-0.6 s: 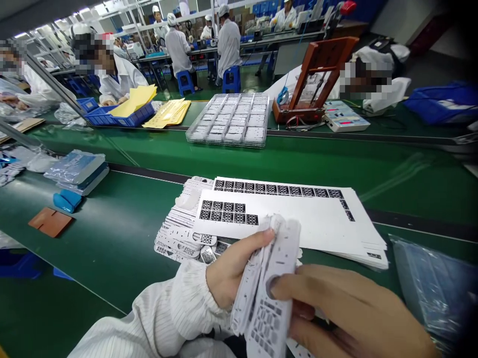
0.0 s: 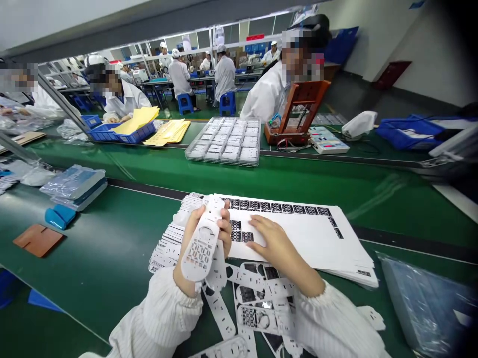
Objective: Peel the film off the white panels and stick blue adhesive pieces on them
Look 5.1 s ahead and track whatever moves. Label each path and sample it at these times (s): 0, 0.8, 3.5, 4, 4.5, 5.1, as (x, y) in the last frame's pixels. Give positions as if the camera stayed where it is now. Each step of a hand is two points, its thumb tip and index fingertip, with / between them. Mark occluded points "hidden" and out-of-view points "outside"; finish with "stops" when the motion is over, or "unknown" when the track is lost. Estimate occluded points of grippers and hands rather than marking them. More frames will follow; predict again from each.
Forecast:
stack of white plastic panels: (205, 242) (208, 242) hidden hidden (232, 269) (219, 245)
black display sticker: (248, 237) (248, 237) hidden (240, 323) hidden hidden
white plastic panel: hidden hidden hidden (242, 324) (271, 332) hidden
left hand: (207, 207)/(224, 202) (214, 208)/(233, 207) unknown
right hand: (248, 238)/(247, 220) (257, 232)/(253, 220) unknown

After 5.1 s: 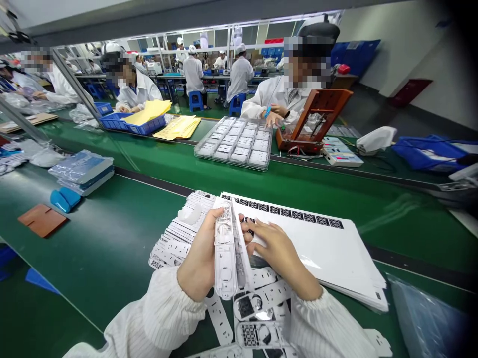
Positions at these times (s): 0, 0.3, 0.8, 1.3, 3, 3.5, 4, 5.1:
stack of white plastic panels: (229, 249) (223, 250) (224, 257) (261, 290) (253, 292) (252, 290) (250, 291) hidden
black display sticker: hidden hidden hidden (302, 259) hidden (292, 321) (288, 321) (277, 298)
white plastic panel: hidden hidden hidden hidden (296, 323) (295, 320) (291, 321) (300, 303)
left hand: (228, 208)/(244, 216) (232, 216)/(244, 212) (222, 213)/(250, 209) (271, 249)/(277, 259) (311, 342)/(274, 280) (330, 349)/(287, 284) (322, 333)/(285, 287) unknown
right hand: (250, 240)/(242, 225) (253, 236)/(244, 227) (257, 228)/(252, 230) (321, 263)/(306, 251) unknown

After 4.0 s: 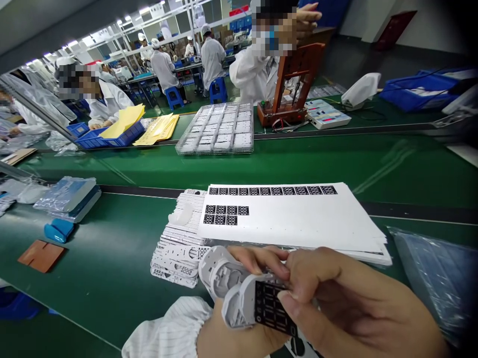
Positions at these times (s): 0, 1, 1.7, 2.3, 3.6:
stack of white plastic panels: (229, 286) hidden (244, 270) (260, 290) (255, 295)
black display sticker: (275, 307) (262, 286) (260, 273) (274, 274) (271, 268)
white plastic panel: (273, 309) (274, 292) (285, 295) (291, 303) (287, 304)
right hand: (287, 288)/(296, 308) (269, 272)/(263, 258) (277, 253)/(273, 279) (277, 262)/(252, 245) (275, 248)/(256, 246)

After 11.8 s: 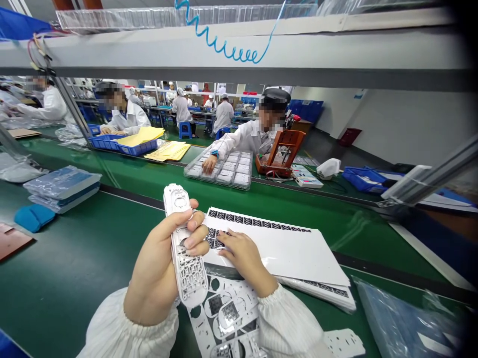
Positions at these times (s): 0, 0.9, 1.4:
stack of white plastic panels: (185, 246) (203, 262) (228, 283)
white backing sheet with black stickers: (273, 247) (277, 248) (293, 260)
left hand: (195, 214)/(195, 204) (215, 231)/(218, 220) (235, 231)/(255, 239)
right hand: (219, 250)/(216, 238) (222, 251)/(222, 247) (245, 224)/(242, 223)

